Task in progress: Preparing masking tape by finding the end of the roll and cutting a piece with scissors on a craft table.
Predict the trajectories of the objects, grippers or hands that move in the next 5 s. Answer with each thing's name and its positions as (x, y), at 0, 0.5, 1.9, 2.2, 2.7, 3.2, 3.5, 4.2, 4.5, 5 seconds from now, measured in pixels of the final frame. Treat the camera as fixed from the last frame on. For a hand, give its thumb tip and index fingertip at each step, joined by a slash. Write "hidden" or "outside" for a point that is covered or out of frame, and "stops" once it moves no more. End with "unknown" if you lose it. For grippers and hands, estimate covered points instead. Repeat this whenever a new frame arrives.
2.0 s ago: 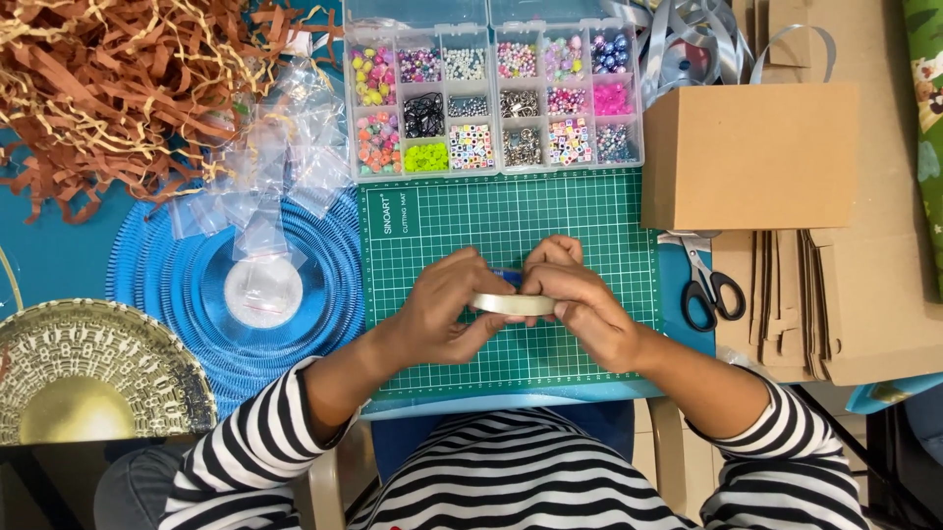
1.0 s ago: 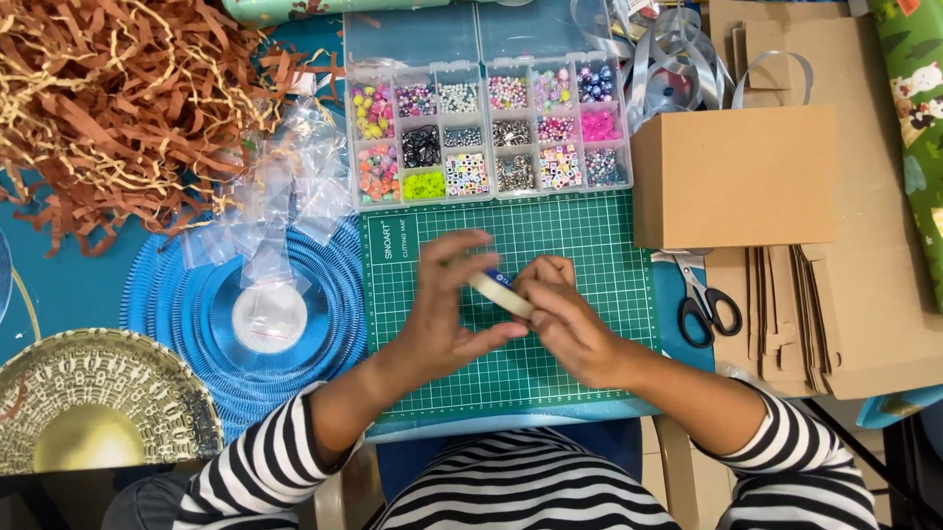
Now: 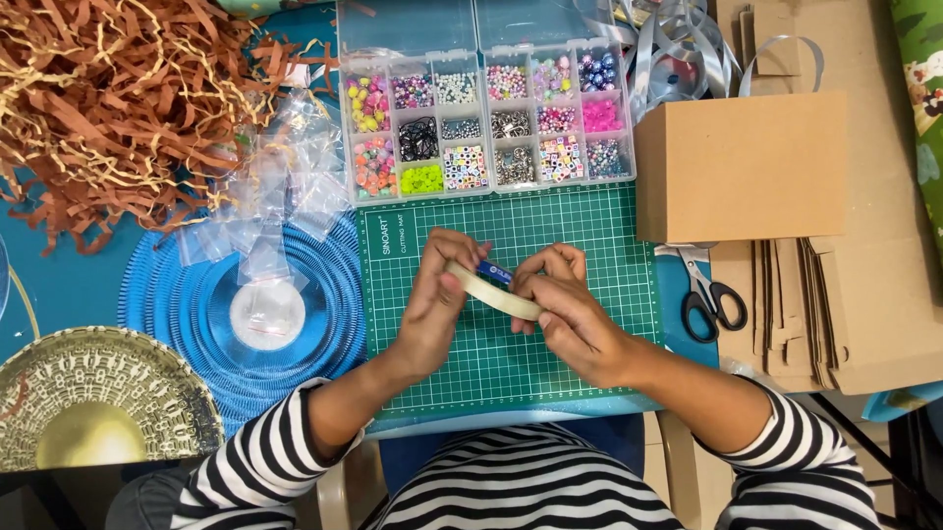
left hand: (435, 269)/(467, 269) (431, 236)/(465, 254) (460, 273)/(465, 250) (446, 267)/(467, 251) (423, 254)/(466, 245) (516, 300)/(505, 273) (504, 294)/(498, 273) (481, 289)/(477, 274) (486, 287)/(482, 273) (464, 270)/(473, 257)
right hand: (543, 311)/(523, 328) (543, 315)/(512, 334) (544, 294)/(513, 290) (544, 304)/(506, 302) (543, 307)/(510, 303) (533, 297)/(503, 287) (535, 300)/(497, 285) (542, 309)/(521, 314) (545, 308)/(527, 321) (545, 312)/(525, 323)

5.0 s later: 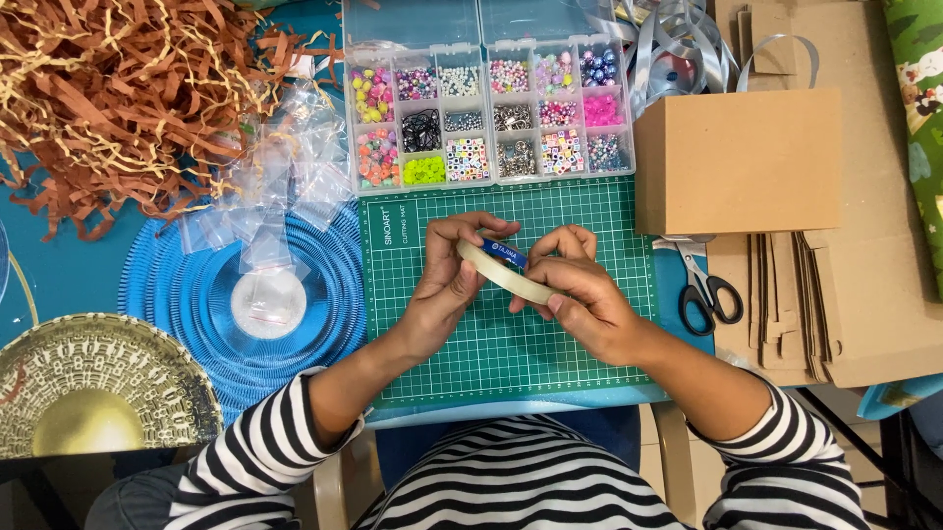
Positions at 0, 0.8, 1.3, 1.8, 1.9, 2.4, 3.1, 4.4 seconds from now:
left hand: (467, 256)/(475, 244) (519, 296)/(495, 271) (495, 278)/(475, 262) (482, 258)/(473, 244) (480, 256)/(475, 243) (469, 250)/(471, 240) (455, 237)/(465, 236) (522, 315)/(510, 257)
right hand: (546, 298)/(526, 311) (539, 293)/(516, 299) (546, 290)/(522, 304) (547, 290)/(516, 300) (546, 291)/(518, 303) (549, 295)/(515, 305) (545, 307)/(497, 295) (531, 287)/(508, 302)

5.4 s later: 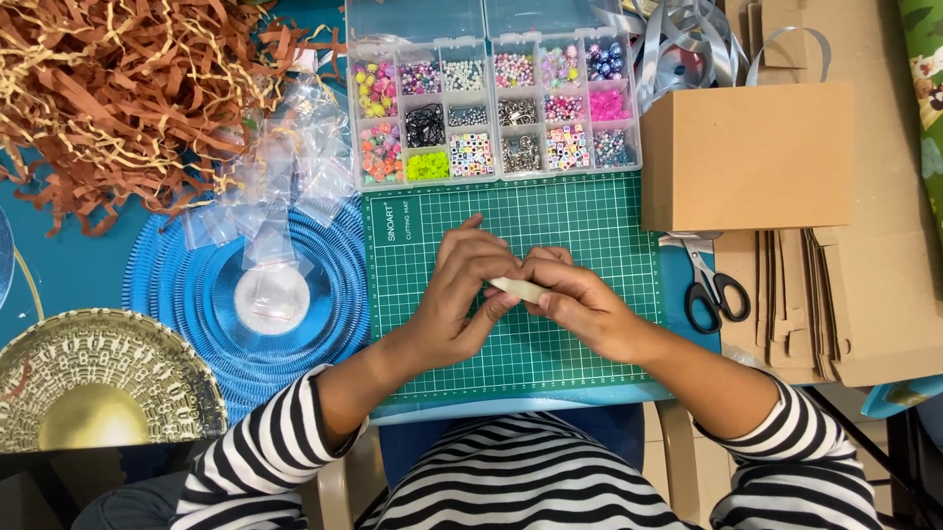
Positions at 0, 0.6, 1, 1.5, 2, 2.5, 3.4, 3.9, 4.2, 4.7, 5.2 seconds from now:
roll of pale tape with blue core: (510, 286) (510, 287) (499, 282) (496, 289) (486, 274) (495, 280) (497, 262) (502, 267) (508, 271) stops
left hand: (518, 295)/(526, 276) (514, 297)/(521, 280) (503, 286)/(474, 257) (470, 269)/(464, 257) (441, 239)/(434, 228) (454, 239)/(448, 225) (501, 264)/(473, 229) (470, 247)/(468, 229) (458, 245)/(471, 230) (456, 238)/(477, 232) (461, 245)/(476, 232)
right hand: (534, 294)/(514, 306) (539, 303)/(509, 309) (535, 308)/(512, 318) (530, 310)/(521, 329) (525, 303)/(505, 320) (533, 316)/(515, 334) (531, 296)/(495, 296) (539, 304)/(515, 315) (539, 306)/(515, 316) (545, 311)/(522, 321) (542, 311)/(524, 323)

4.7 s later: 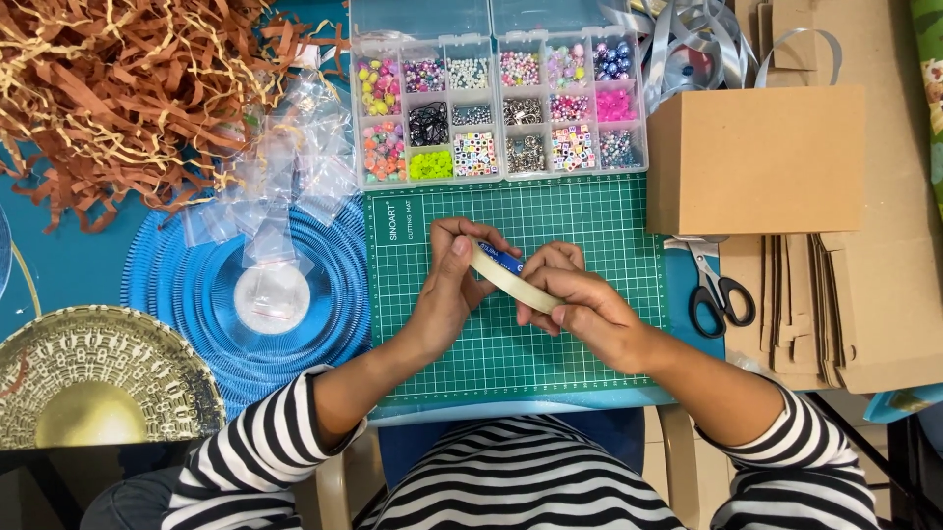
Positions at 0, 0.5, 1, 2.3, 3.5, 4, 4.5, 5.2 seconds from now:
roll of pale tape with blue core: (513, 274) (512, 278) (513, 259) (511, 282) (521, 277) (518, 278) (513, 277) (544, 266)
left hand: (460, 240)/(482, 234) (465, 248)/(480, 234) (551, 345)/(503, 237) (544, 312)/(529, 306) (552, 346)/(506, 207) (547, 347)/(502, 215) (548, 345)/(490, 214) (513, 291)/(502, 277)
right hand: (550, 315)/(525, 325) (546, 315)/(528, 327) (553, 278)/(501, 284) (542, 306)/(549, 339) (556, 287)/(549, 250) (529, 321)/(531, 264) (527, 319)/(529, 307) (596, 235)/(590, 221)

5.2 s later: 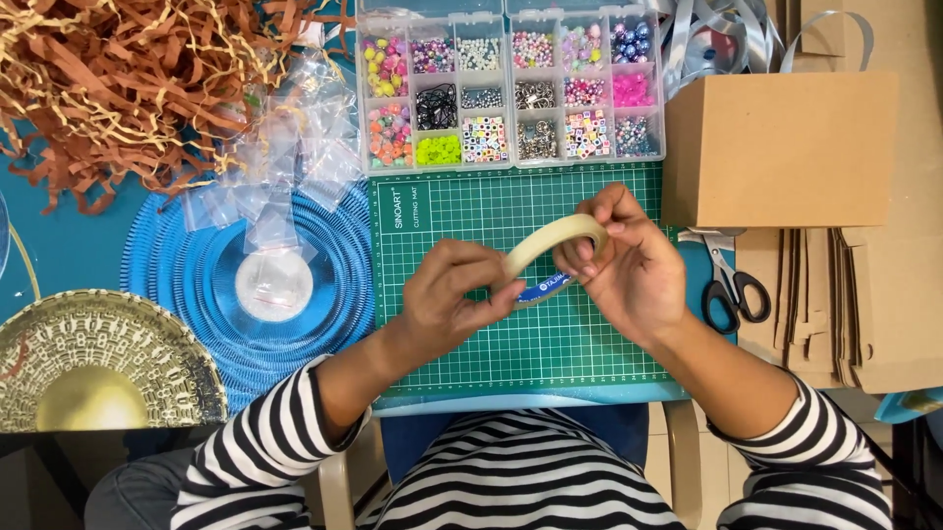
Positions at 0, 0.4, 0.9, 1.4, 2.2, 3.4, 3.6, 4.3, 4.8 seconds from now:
roll of pale tape with blue core: (553, 261) (546, 271) (534, 248) (535, 273) (514, 275) (521, 278) (521, 269) (514, 266) (524, 264)
left hand: (519, 285)/(509, 271) (528, 296)/(520, 277) (509, 266)/(494, 225) (526, 299)/(516, 278) (497, 273)/(475, 265) (467, 230)/(491, 247) (467, 232)/(481, 206) (500, 274)/(492, 245) (508, 289)/(512, 274)
right hand: (608, 229)/(602, 215) (604, 238)/(602, 225) (585, 267)/(581, 228) (572, 301)/(564, 265) (566, 303)/(540, 270) (564, 297)/(521, 301) (566, 299)/(522, 299) (547, 303)/(518, 295) (549, 295)/(517, 290)

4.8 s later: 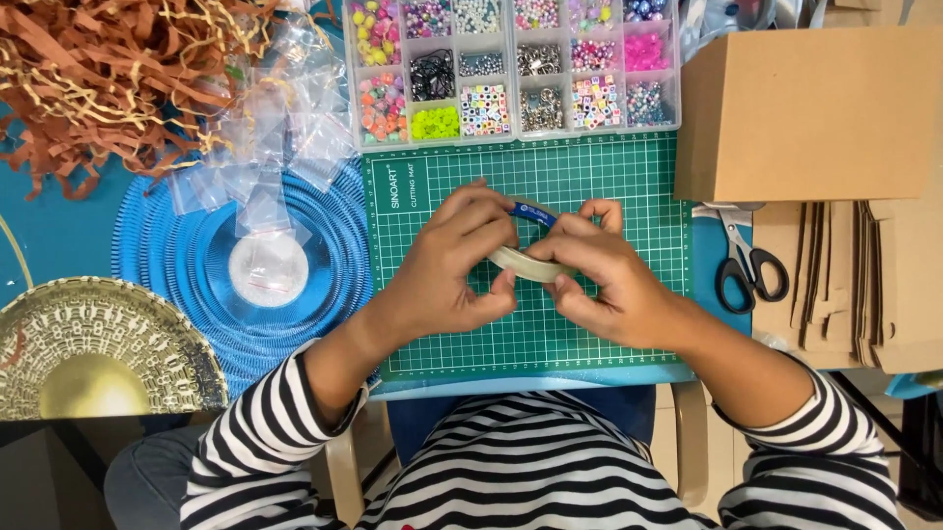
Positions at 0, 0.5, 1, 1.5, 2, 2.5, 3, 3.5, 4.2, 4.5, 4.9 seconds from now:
roll of pale tape with blue core: (528, 244) (524, 250) (533, 265) (528, 265) (526, 259) (529, 266) (519, 269) (511, 267) (518, 252) stops
left hand: (511, 272)/(515, 256) (468, 243)/(493, 260) (509, 285)/(519, 278) (503, 288)/(509, 300) (482, 268)/(494, 287) (479, 266)/(490, 287) (466, 256)/(472, 279) (453, 241)/(453, 266) (527, 269)/(507, 223) (518, 264)/(485, 228) (510, 261)/(488, 228)
right hand: (554, 278)/(521, 272) (572, 276)/(562, 294) (545, 297)/(576, 300) (560, 293)/(534, 305) (567, 277)/(541, 277) (571, 287)/(539, 286) (573, 293)/(523, 291) (565, 293)/(520, 300) (568, 287)/(516, 276) (559, 281)/(511, 270) (558, 288)/(519, 280)

